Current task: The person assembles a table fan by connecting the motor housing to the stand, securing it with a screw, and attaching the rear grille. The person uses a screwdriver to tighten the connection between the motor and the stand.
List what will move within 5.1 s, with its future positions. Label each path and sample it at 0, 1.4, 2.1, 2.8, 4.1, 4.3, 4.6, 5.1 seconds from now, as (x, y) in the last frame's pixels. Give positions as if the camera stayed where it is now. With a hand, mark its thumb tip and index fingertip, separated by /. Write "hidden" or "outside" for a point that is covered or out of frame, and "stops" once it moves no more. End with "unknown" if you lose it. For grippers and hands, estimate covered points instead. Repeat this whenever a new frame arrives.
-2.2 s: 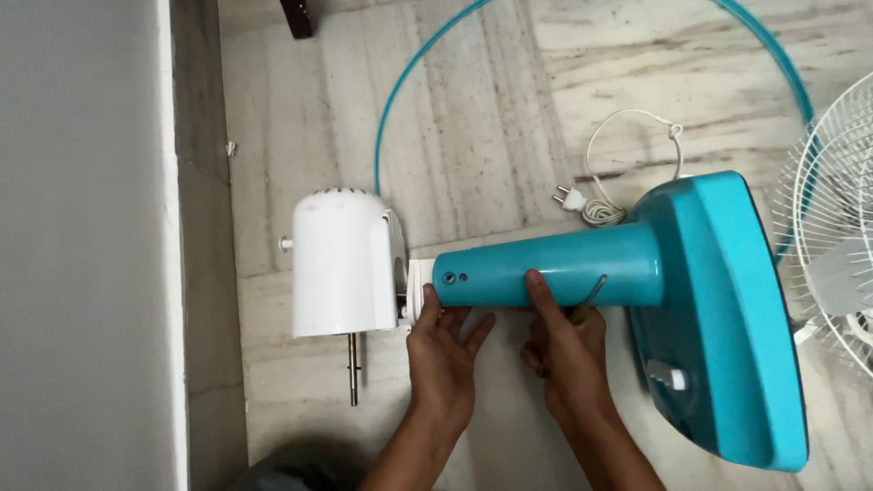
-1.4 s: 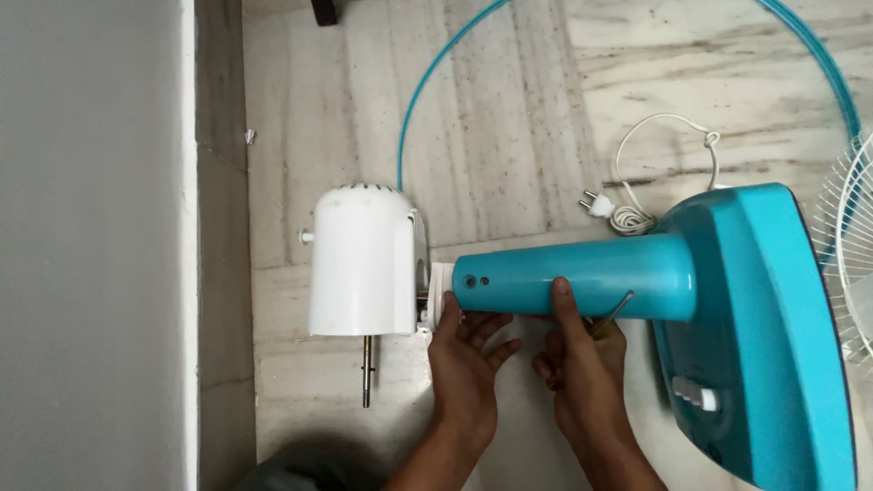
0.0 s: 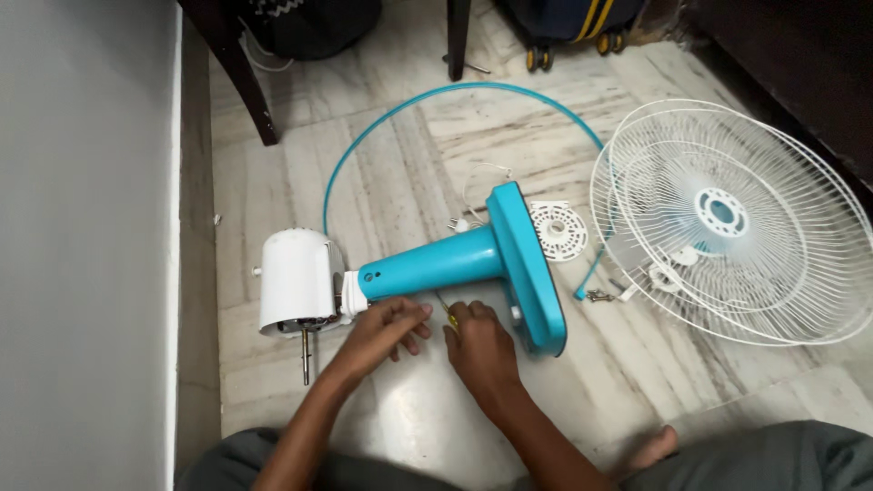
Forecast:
teal fan stand with white motor housing: (423, 267) (448, 259) (444, 260) (425, 266) (424, 263) (422, 261) stops
white wing screw: (628, 292) (658, 294) hidden hidden (373, 231) (365, 230) (361, 225) (358, 212)
left hand: (424, 309)/(424, 321) (415, 258)/(417, 269) (391, 256)/(394, 265) (371, 298)/(380, 316) (337, 295)/(354, 296) (337, 285)/(362, 288) (333, 277)/(370, 270) (347, 280)/(383, 273)
right hand: (448, 333)/(455, 319) (627, 330)/(636, 305) (655, 325)/(651, 314) (559, 389)/(566, 373) (383, 237)/(383, 233) (385, 244)/(382, 238) (387, 248)/(383, 241) (390, 242)/(387, 229)

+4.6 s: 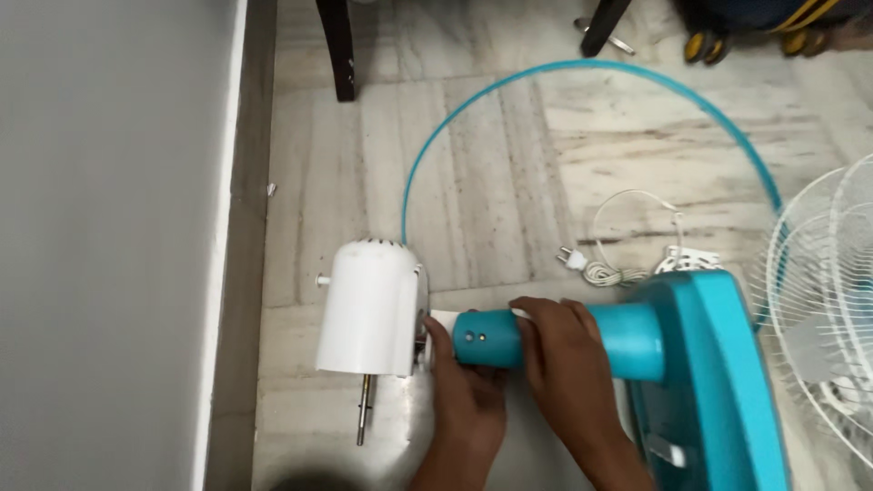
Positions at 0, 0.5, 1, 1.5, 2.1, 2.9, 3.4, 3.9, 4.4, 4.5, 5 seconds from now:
teal fan stand with white motor housing: (552, 340) (549, 329) (541, 325) (537, 328) (539, 327) (547, 329) (550, 350) stops
white wing screw: (520, 312) (517, 288) (509, 284) (505, 315) (474, 324) (478, 315) (471, 334) (479, 322) (483, 327) stops
left hand: (427, 325)/(468, 315) (440, 327)/(484, 321) (440, 330)/(478, 322) (442, 329)/(474, 321) (443, 330)/(482, 321) (443, 325)/(475, 316) (471, 351)/(468, 361) (461, 333)/(473, 303) (465, 336)/(482, 309) (464, 333)/(477, 302) (456, 338)/(465, 303)
right hand: (524, 323)/(516, 307) (517, 301)/(517, 282) (511, 293)/(509, 274) (509, 321)/(509, 304) (484, 335)/(478, 315) (493, 330)/(486, 314) (495, 341)/(487, 320) (499, 351)/(484, 327) (500, 345)/(494, 311) (498, 343)/(492, 317) (494, 348)/(493, 326)

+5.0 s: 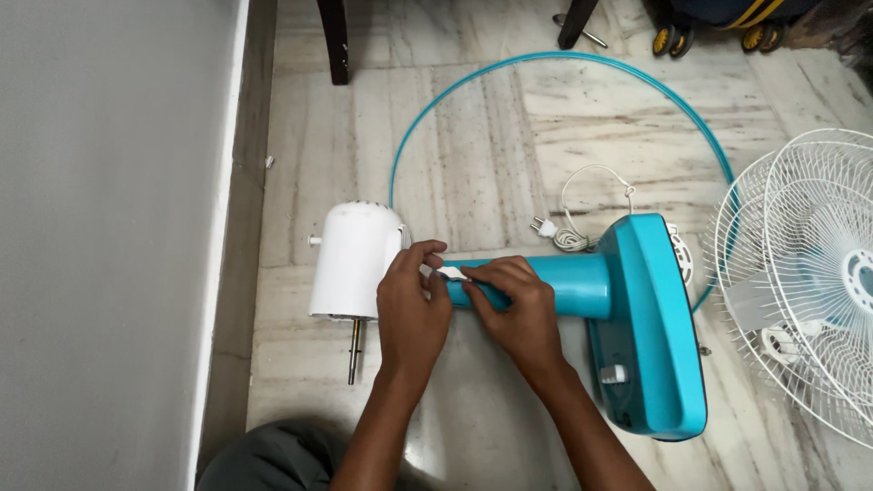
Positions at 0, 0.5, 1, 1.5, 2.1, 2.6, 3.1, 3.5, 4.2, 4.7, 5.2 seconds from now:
left hand: (434, 279)/(441, 247) (447, 261)/(444, 246) (447, 273)/(457, 236) (422, 275)/(435, 241) (427, 285)/(448, 226) (418, 275)/(424, 228) (433, 279)/(430, 221) (442, 273)/(428, 227) (442, 265)/(443, 229) (419, 265)/(421, 230) (434, 263)/(434, 231)
right hand: (466, 288)/(465, 267) (459, 297)/(461, 284) (463, 292)/(466, 257) (460, 296)/(464, 282) (472, 288)/(478, 252) (461, 300)/(466, 257) (466, 295)/(477, 243) (469, 289)/(475, 245) (461, 296)/(477, 240) (464, 295)/(475, 245) (465, 304)/(464, 253)

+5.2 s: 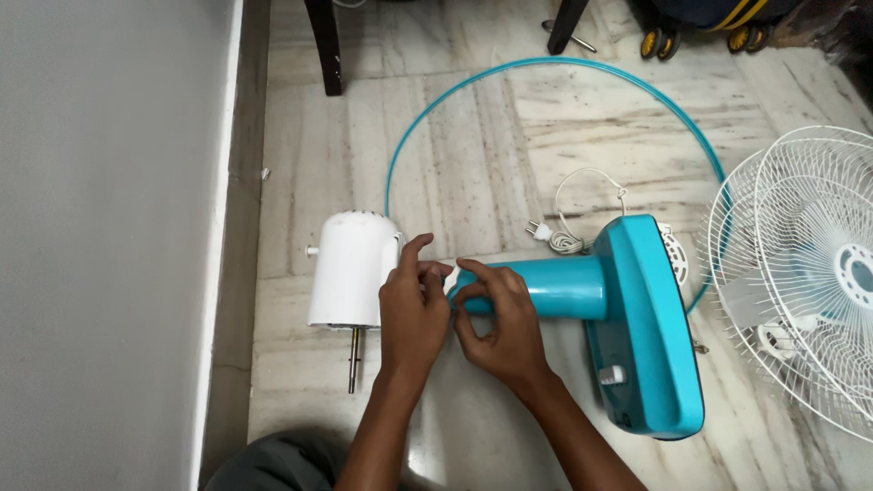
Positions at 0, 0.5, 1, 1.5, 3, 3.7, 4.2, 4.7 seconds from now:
left hand: (432, 271)/(431, 239) (439, 296)/(444, 235) (438, 278)/(426, 239) (451, 283)/(441, 238) (428, 289)/(444, 239) (418, 278)/(428, 242) (407, 274)/(399, 232) (445, 331)/(441, 267)
right hand: (464, 311)/(461, 260) (461, 309)/(472, 249) (463, 309)/(466, 253) (464, 305)/(470, 249) (453, 307)/(459, 277) (455, 297)/(456, 265) (454, 295)/(461, 270) (494, 287)/(440, 273)

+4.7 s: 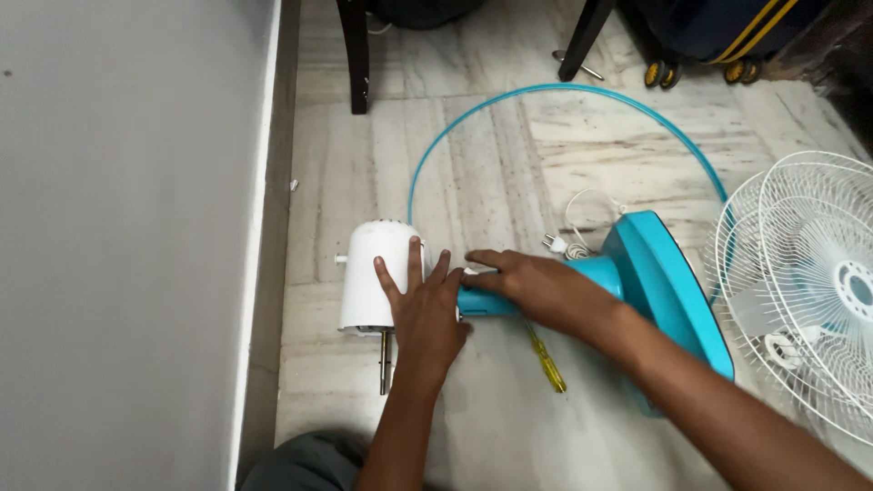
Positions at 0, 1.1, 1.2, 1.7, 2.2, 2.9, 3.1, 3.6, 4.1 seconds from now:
white wing screw: (471, 273) (478, 282) (476, 283) (470, 299) (477, 281) (477, 292) stops
left hand: (463, 332)/(461, 271) (474, 318)/(462, 293) (473, 318)/(463, 288) (472, 327)/(462, 285) (471, 322)/(461, 287) (467, 305)/(459, 288) (461, 309)/(459, 284) (472, 318)/(460, 287) (456, 309)/(459, 282)
right hand: (514, 288)/(463, 274) (465, 297)/(465, 279) (465, 293)/(465, 279) (482, 306)/(472, 298) (471, 294)/(464, 285) (470, 302)/(466, 288) (468, 315)/(463, 285) (479, 304)/(466, 283) (471, 317)/(467, 275)

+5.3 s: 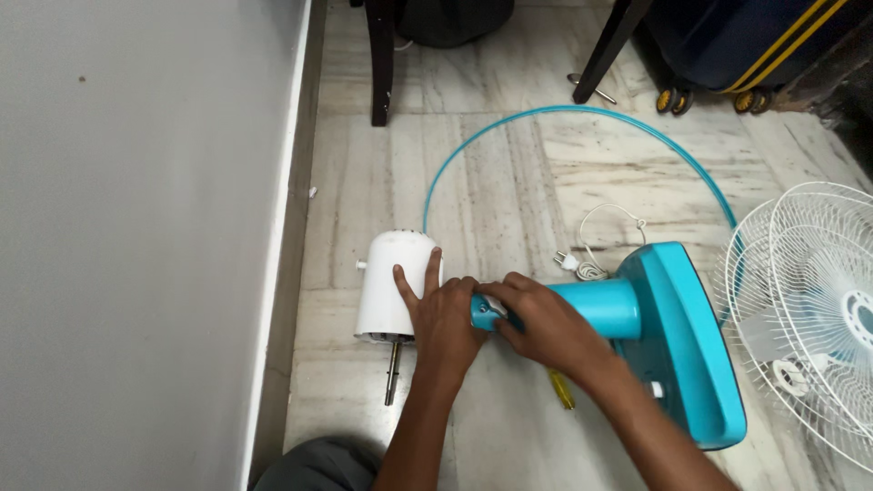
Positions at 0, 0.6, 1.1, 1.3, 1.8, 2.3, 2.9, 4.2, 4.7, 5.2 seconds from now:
left hand: (477, 330)/(477, 299) (486, 337)/(478, 306) (483, 325)/(475, 304) (484, 316)/(475, 301) (477, 314)/(478, 295) (479, 296)/(477, 296) (476, 309)/(479, 294) (483, 340)/(483, 301) (479, 347)/(486, 299) (475, 348)/(476, 303)
right hand: (498, 327)/(482, 288) (495, 326)/(501, 303) (483, 310)/(504, 304) (481, 305)/(508, 307) (480, 295)/(508, 314) (482, 293)/(505, 324) (484, 291)/(511, 319) (499, 318)/(497, 303) (497, 313)/(510, 313) (512, 312)/(509, 311)

